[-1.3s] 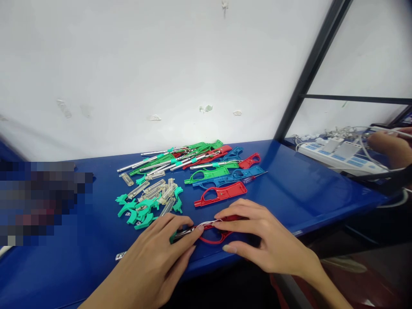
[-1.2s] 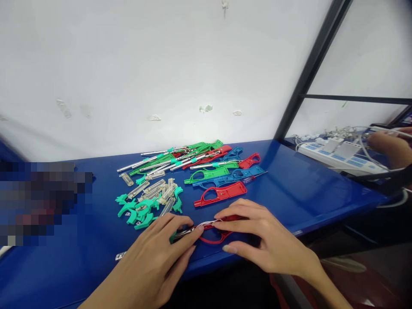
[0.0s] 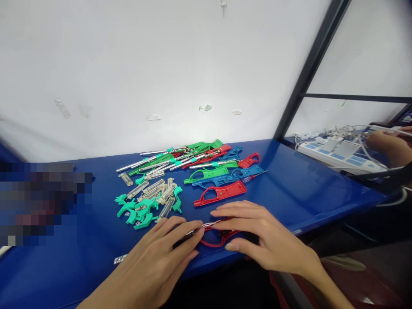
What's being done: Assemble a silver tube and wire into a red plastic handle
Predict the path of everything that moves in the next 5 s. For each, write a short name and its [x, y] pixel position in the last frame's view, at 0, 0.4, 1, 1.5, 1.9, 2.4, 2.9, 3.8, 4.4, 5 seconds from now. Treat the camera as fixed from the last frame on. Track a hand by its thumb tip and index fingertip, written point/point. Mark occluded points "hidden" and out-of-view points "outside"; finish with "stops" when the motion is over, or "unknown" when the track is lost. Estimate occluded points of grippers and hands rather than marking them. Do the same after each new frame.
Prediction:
left hand: [186, 251]/[207, 233] [187, 252]/[208, 234] [186, 252]/[209, 236] [189, 252]/[211, 234] [189, 253]/[211, 230] [192, 251]/[214, 229] [191, 251]/[213, 230] [190, 249]/[213, 230] [187, 247]/[212, 227] [174, 246]/[211, 233]
right hand: [222, 248]/[211, 230] [223, 247]/[210, 230] [225, 248]/[211, 237] [226, 239]/[212, 233] [233, 228]/[211, 232] [234, 228]/[209, 232] [235, 229]/[210, 231] [235, 227]/[212, 231] [240, 236]/[215, 236] [223, 253]/[212, 238]

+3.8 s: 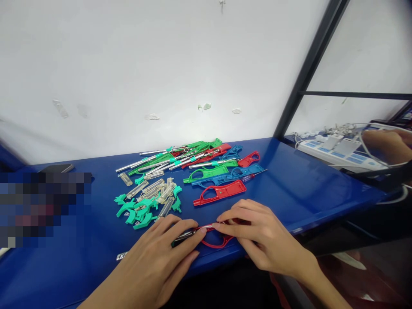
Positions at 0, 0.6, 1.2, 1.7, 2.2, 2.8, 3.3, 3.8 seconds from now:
left hand: [190, 249]/[212, 229] [187, 246]/[212, 227] [174, 246]/[211, 232] [177, 247]/[211, 231] [176, 244]/[212, 229] [178, 243]/[211, 230] [171, 243]/[211, 231] [171, 241]/[206, 235]
right hand: [235, 227]/[212, 230] [240, 235]/[214, 235] [223, 253]/[212, 238] [222, 250]/[211, 236] [220, 248]/[209, 231] [220, 250]/[211, 233] [221, 251]/[212, 234] [219, 249]/[217, 223]

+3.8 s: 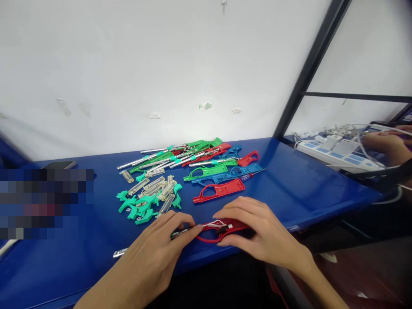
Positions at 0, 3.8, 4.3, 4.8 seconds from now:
red plastic handle shell: [220, 229] [215, 208] [216, 211] [217, 212]
silver tube with wires: [120, 252] [158, 210] [156, 218] [153, 225]
left hand: [171, 235]/[205, 230] [197, 207]/[210, 208] [201, 206]/[211, 212] [201, 210]/[211, 212]

